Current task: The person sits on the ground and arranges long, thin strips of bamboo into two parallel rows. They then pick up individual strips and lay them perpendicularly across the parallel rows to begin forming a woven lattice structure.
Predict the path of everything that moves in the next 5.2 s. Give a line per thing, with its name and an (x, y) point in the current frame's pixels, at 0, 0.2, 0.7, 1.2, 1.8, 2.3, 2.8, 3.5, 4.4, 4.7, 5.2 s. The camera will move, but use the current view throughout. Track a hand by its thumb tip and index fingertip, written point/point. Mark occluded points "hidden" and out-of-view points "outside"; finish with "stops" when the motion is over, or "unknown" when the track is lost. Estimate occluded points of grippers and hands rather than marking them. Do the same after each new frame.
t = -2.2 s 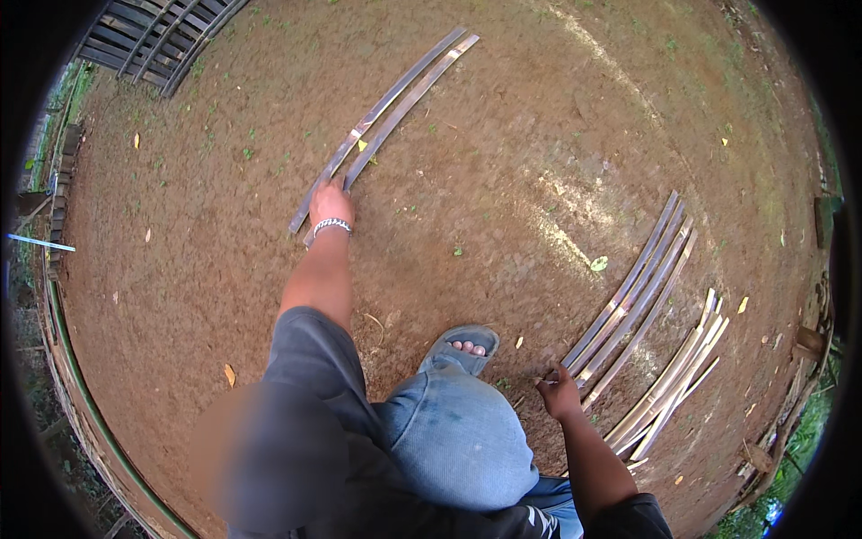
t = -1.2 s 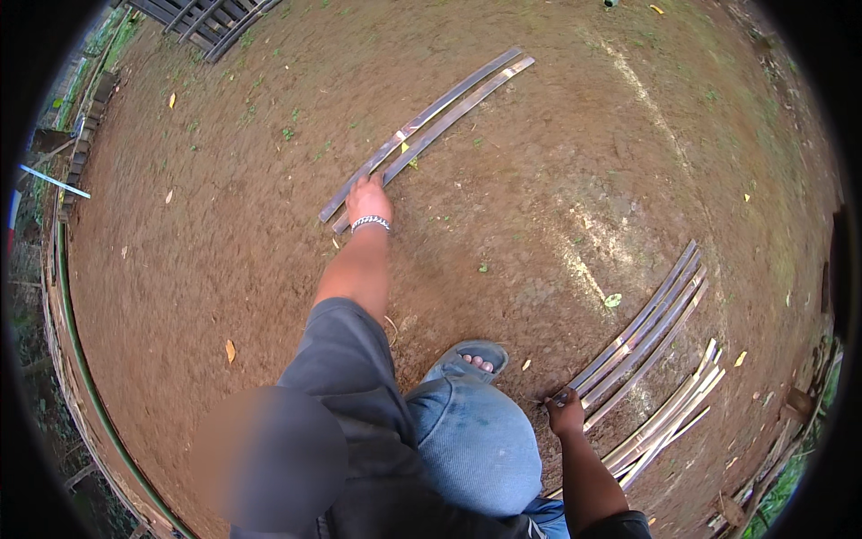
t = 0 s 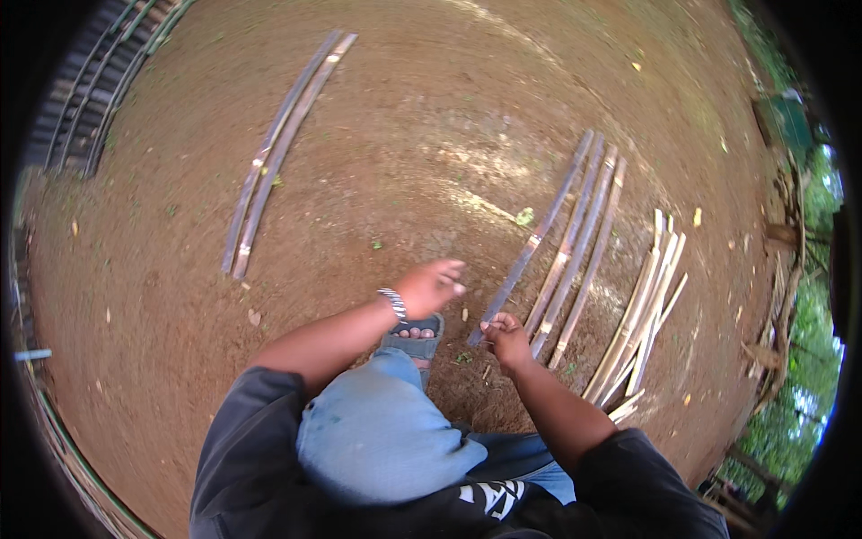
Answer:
dark gray bamboo strip: (537, 236) (507, 207) (336, 151) (308, 153) (301, 160) stops
reddish gray bamboo strip: (567, 245) (567, 245) (567, 245) (567, 245) (567, 245) (567, 245) (569, 243) (498, 209) (328, 163) (323, 166) (318, 167)
left hand: (461, 289)/(458, 262) (468, 284)/(458, 257) (309, 224)/(300, 204) (286, 224)/(277, 206) (282, 224)/(272, 209) (282, 221)/(269, 207) (416, 324)/(419, 306) (466, 288)/(455, 261) (313, 230)/(298, 212) (307, 229)/(292, 217) (301, 228)/(286, 221)
right hand: (481, 326)/(486, 323) (435, 329)/(439, 318) (487, 370)/(500, 343) (489, 373)/(502, 350) (501, 375)/(513, 351) (493, 369)/(506, 350) (515, 341)/(534, 334) (421, 339)/(429, 332) (484, 381)/(497, 360) (482, 375)/(495, 357) (495, 380)/(510, 360)

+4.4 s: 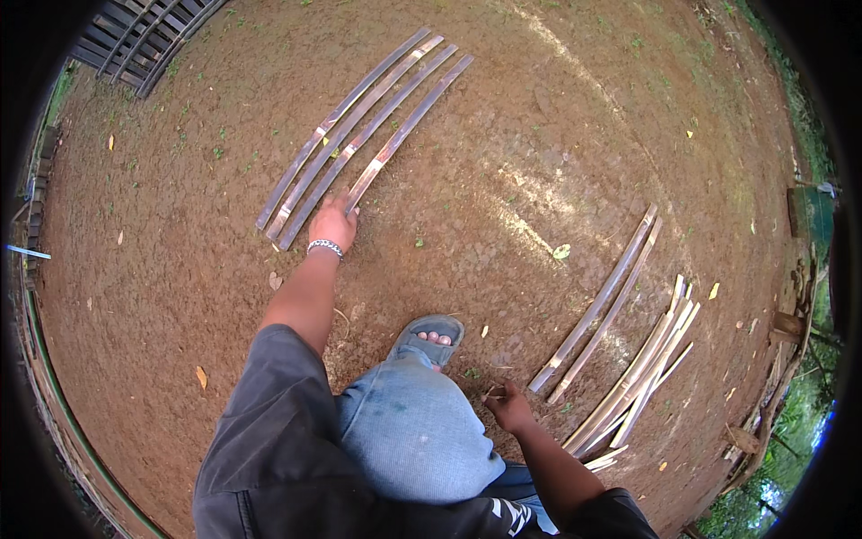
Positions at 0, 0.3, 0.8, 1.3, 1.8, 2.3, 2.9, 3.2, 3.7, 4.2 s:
gray bamboo strip with pale tip: (602, 300) (602, 300) (602, 300) (610, 294) (605, 290) (506, 201) (407, 172) (401, 168) (394, 166) (392, 159)
left hand: (354, 213)/(342, 192) (348, 210)/(335, 194) (342, 207)/(329, 197) (340, 203)/(323, 192) (459, 301)/(462, 283) (457, 273)/(449, 244) (373, 236)/(364, 213) (369, 231)/(356, 210) (360, 228)/(349, 209) (358, 227)/(344, 211)
right hand: (482, 399)/(498, 382) (482, 393)/(498, 379) (493, 401)/(510, 386) (520, 379)/(538, 375) (526, 370)/(532, 369) (432, 341)/(441, 317) (479, 397)/(498, 375) (474, 392)/(491, 368) (487, 397)/(504, 373) (506, 390)/(524, 378)

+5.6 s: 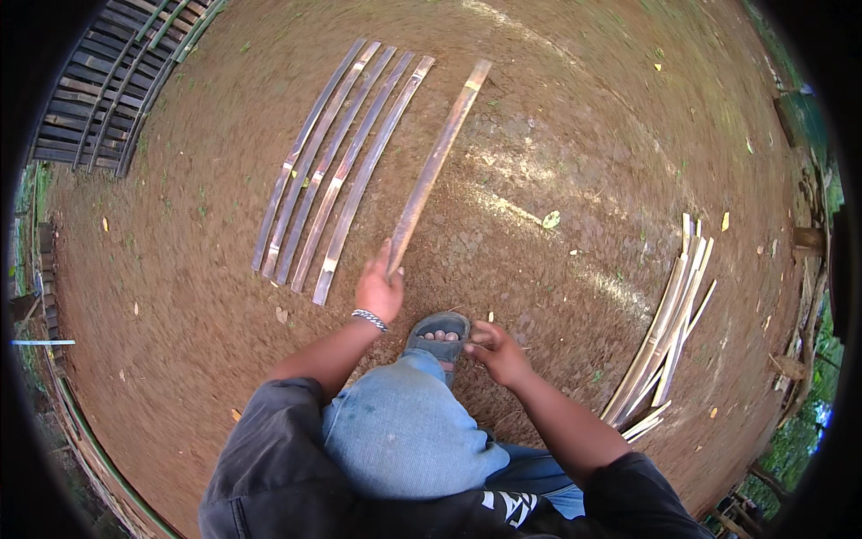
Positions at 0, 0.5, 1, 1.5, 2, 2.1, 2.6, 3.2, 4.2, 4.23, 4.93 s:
reddish brown bamboo strip: (423, 189) (397, 190) (387, 193) (387, 192) (387, 177) stops
tan bamboo strip: hidden hidden hidden hidden hidden hidden (653, 333) (650, 343) (424, 187) (421, 190) (415, 194)
left hand: (400, 271)/(387, 240) (375, 266)/(364, 236) (371, 262)/(359, 232) (370, 264)/(358, 236) (358, 264)/(349, 240) (357, 265)/(347, 241) (401, 301)/(408, 281) (436, 292)/(448, 278) (403, 265)/(385, 246) stops
right hand: (466, 350)/(477, 327) (497, 385)/(510, 364) (498, 385)/(512, 362) (501, 385)/(515, 365) (510, 385)/(527, 366) (520, 386)/(535, 369) (605, 405)/(616, 402) (615, 413)/(617, 411) (516, 365)/(529, 346) (523, 372)/(536, 355) (516, 393)/(530, 377)

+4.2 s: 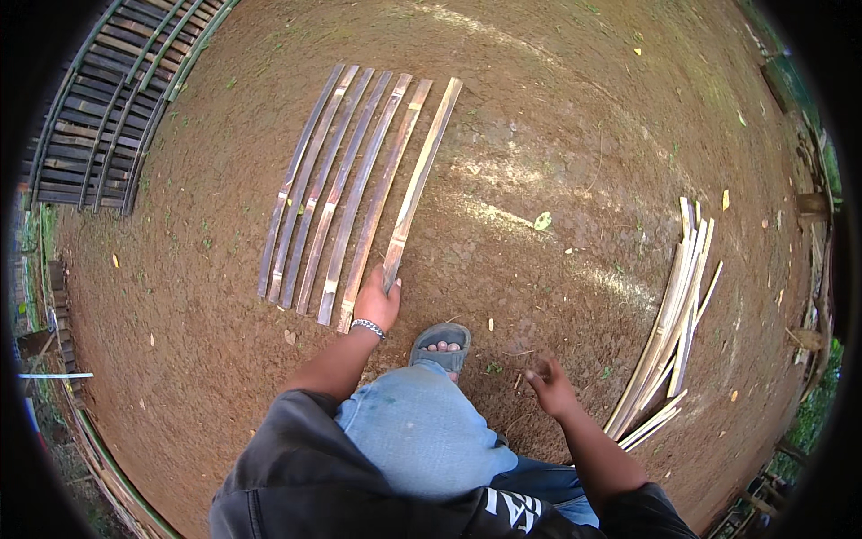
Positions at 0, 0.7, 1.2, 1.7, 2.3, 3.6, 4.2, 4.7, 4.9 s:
blue-gray bamboo strip: hidden hidden hidden hidden (655, 328) (642, 330) (641, 331) (642, 341) (650, 334)
left hand: (398, 283)/(380, 265) (398, 277)/(379, 259) (389, 276)/(373, 255) (382, 278)/(371, 257) (389, 297)/(389, 274) (421, 304)/(428, 287) (421, 309)/(429, 293) (432, 310)/(437, 293) (433, 312)/(437, 296)
right hand: (527, 374)/(540, 356) (523, 396)/(537, 379) (532, 402)/(546, 385) (527, 398)/(541, 384) (623, 392)/(632, 390) (611, 400)/(617, 402) (606, 404)/(612, 407) (611, 405)/(617, 409) (620, 407)/(625, 411)

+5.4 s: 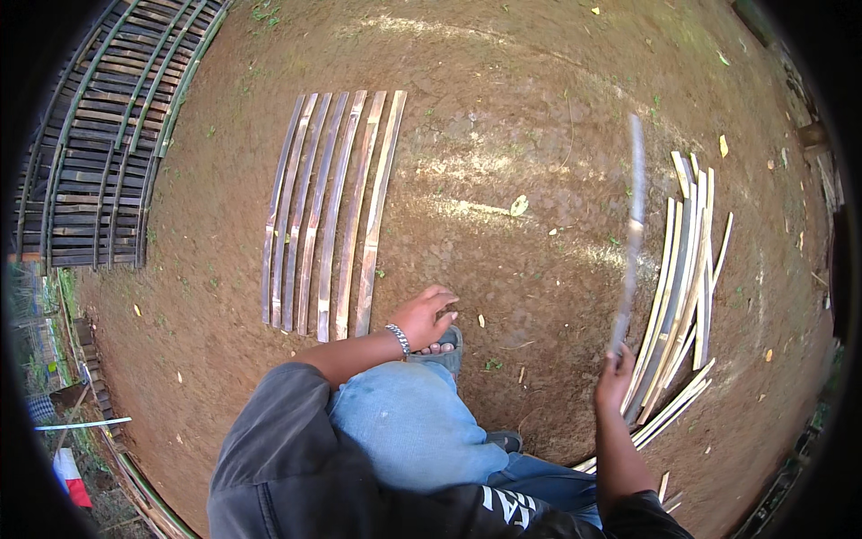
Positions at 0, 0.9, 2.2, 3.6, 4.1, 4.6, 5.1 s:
blue-gray bamboo strip: (632, 263) (490, 212) (403, 225) (395, 235) (391, 215) (402, 202) (402, 202)
left hand: (452, 317)/(454, 300) (479, 322)/(480, 305) (407, 299)/(392, 277) (401, 301)/(385, 278) (391, 303)/(375, 284) (392, 313)/(386, 288) (395, 304)/(398, 282)
right hand: (610, 353)/(619, 345) (505, 324)/(509, 304) (512, 387)/(525, 359) (524, 392)/(537, 366) (513, 391)/(525, 368) (614, 374)/(625, 370) (645, 373)/(663, 377)

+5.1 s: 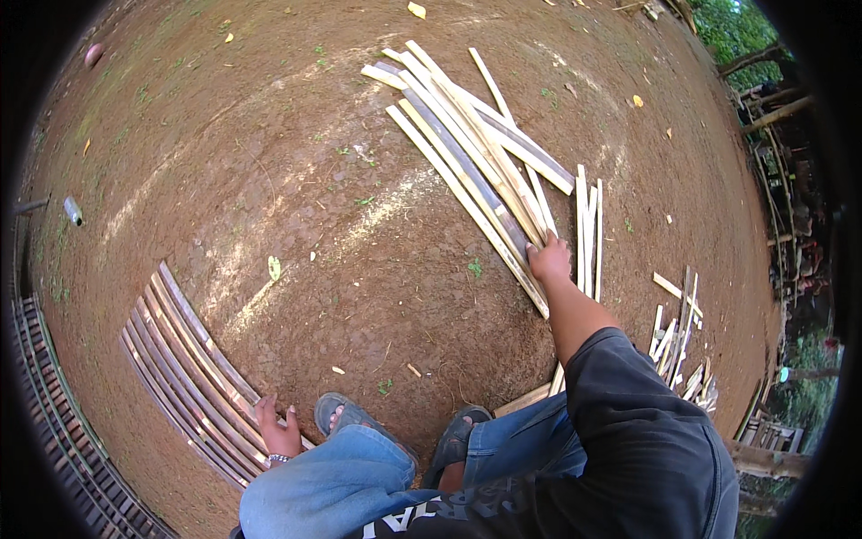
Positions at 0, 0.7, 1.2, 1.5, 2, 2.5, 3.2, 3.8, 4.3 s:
bundle of long bamboo strips: (587, 272) (587, 272) (587, 272) (587, 272) (587, 272) (599, 334) (629, 341) (424, 264) (335, 393)
left hand: (290, 413)/(276, 398) (291, 408)/(277, 391) (288, 405)/(275, 388) (282, 398)/(272, 380) (242, 375)/(234, 358) (183, 368)/(175, 343) (190, 362)/(180, 343) (280, 367)/(269, 340) (311, 353)/(317, 353)
right hand: (530, 247)/(552, 230) (514, 280)/(539, 254) (528, 276)/(549, 249) (555, 270)/(573, 239) (568, 359)/(599, 329) (557, 358)/(584, 345) (590, 365)/(589, 355) (504, 304)/(485, 283) (476, 378)/(463, 364)

